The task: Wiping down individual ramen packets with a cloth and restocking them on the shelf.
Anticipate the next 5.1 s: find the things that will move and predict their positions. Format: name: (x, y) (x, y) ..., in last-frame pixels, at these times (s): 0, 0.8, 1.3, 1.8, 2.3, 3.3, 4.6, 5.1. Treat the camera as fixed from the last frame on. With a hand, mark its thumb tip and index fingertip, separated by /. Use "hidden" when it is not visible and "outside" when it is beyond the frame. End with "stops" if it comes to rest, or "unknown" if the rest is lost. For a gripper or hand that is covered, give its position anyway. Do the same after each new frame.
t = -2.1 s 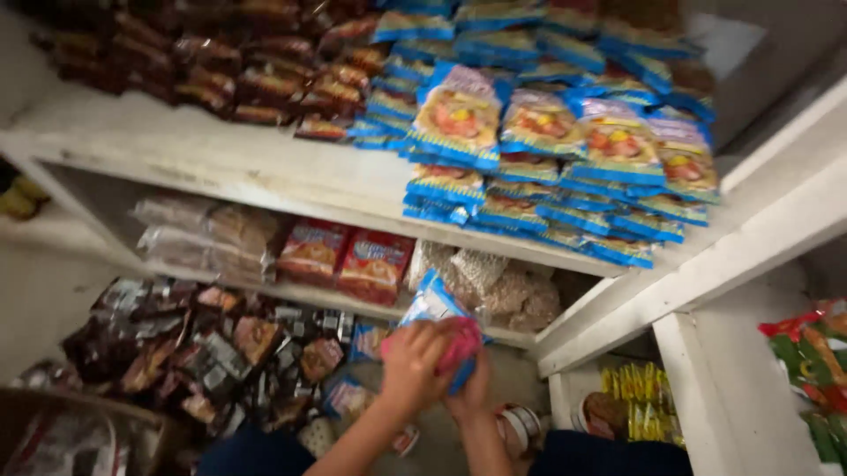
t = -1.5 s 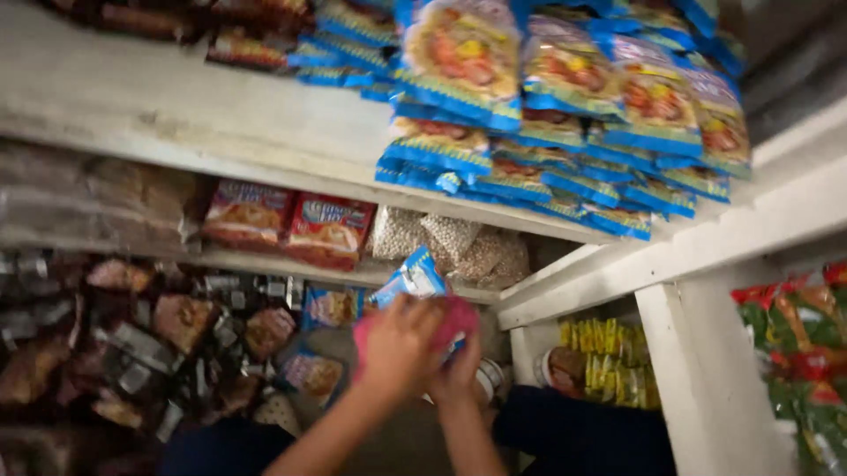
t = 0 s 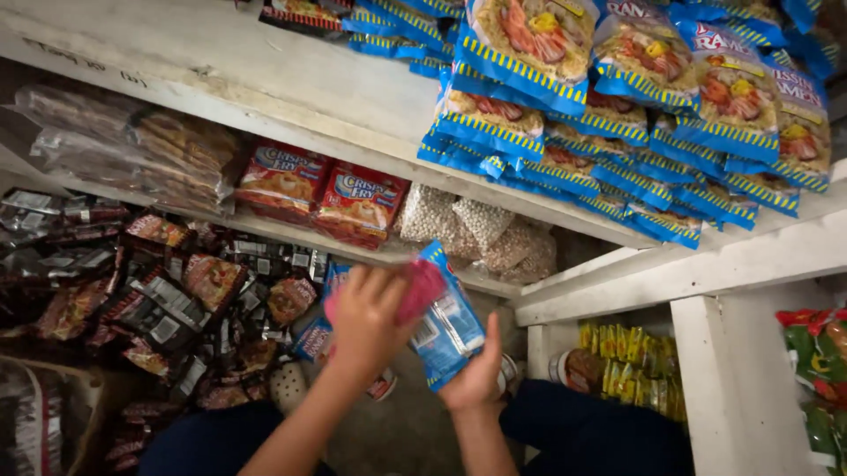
blue Nissin ramen packet: (445, 320) (450, 302) (440, 302) (457, 311) (454, 327) (451, 341) (462, 294) (457, 323)
pink cloth: (410, 291) (475, 357) (477, 366) (454, 322) (437, 313) (366, 348) (387, 359) (451, 359)
left hand: (421, 311)/(414, 282) (471, 374)/(486, 344) (466, 387)/(477, 358) (451, 348)/(455, 318) (438, 338)/(441, 307) (415, 322)/(412, 305) (421, 300)/(410, 290) (468, 383)/(476, 357)
right hand: (493, 317)/(449, 300) (506, 323)/(480, 332) (501, 322)/(462, 312) (508, 327)/(466, 309) (501, 328)/(458, 307) (520, 315)/(456, 304) (513, 278)/(514, 286) (494, 309)/(444, 293)

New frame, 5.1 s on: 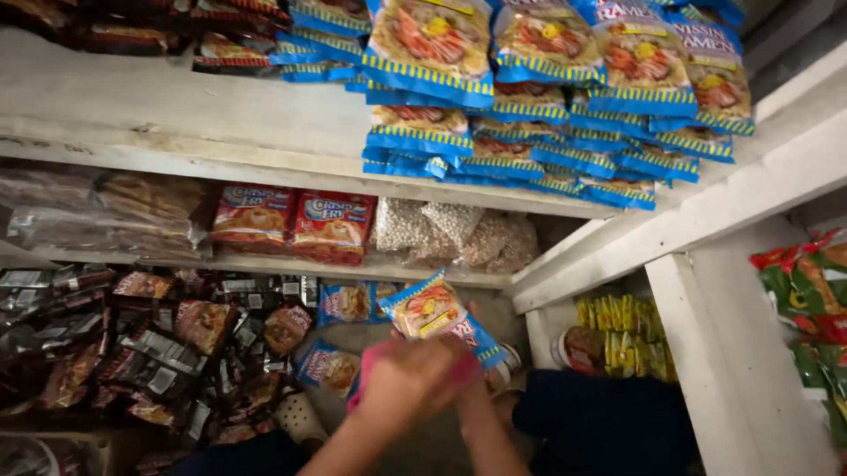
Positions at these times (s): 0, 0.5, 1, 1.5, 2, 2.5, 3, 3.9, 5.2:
blue Nissin ramen packet: (439, 324) (421, 352) (432, 370) (453, 387) (440, 336) (451, 340) (469, 329) (446, 340) (445, 363)
pink cloth: (430, 360) (388, 306) (410, 319) (439, 347) (447, 354) (447, 359) (458, 355) (489, 404) (410, 315)
left hand: (452, 380)/(453, 353) (411, 307)/(384, 283) (420, 345)/(418, 309) (432, 368)/(437, 339) (444, 386)/(445, 351) (438, 389)/(442, 360) (447, 388)/(460, 355) (477, 424)/(504, 403) (412, 351)/(419, 315)
right hand: (472, 302)/(421, 297) (445, 319)/(407, 309) (459, 323)/(421, 311) (468, 319)/(429, 310) (467, 317)/(424, 306) (483, 313)/(436, 294) (499, 311)/(458, 288) (494, 320)/(442, 292) (477, 336)/(434, 313)

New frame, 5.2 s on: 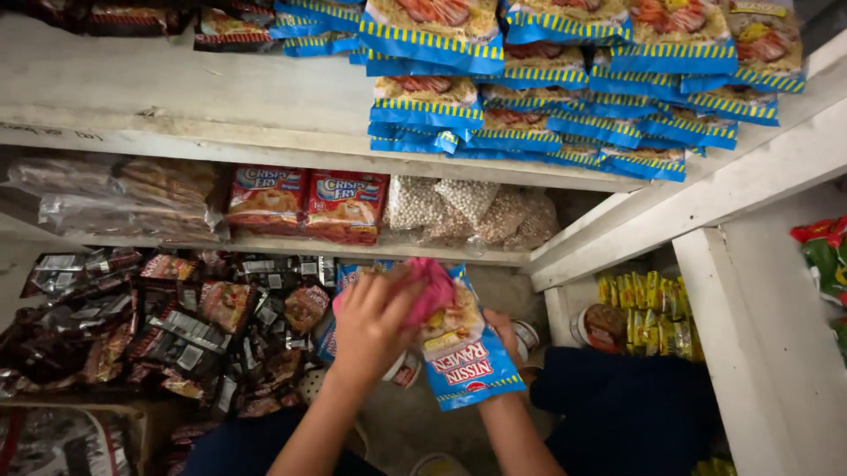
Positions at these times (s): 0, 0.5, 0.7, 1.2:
pink cloth: (421, 291) (435, 300) (445, 307) (446, 322)
left hand: (423, 327)/(429, 291) (435, 333)/(439, 294) (441, 333)/(443, 297) (436, 348)/(442, 316)
right hand: (491, 312)/(447, 288) (496, 309)/(456, 302) (486, 304)/(444, 290) (481, 307)/(433, 274)

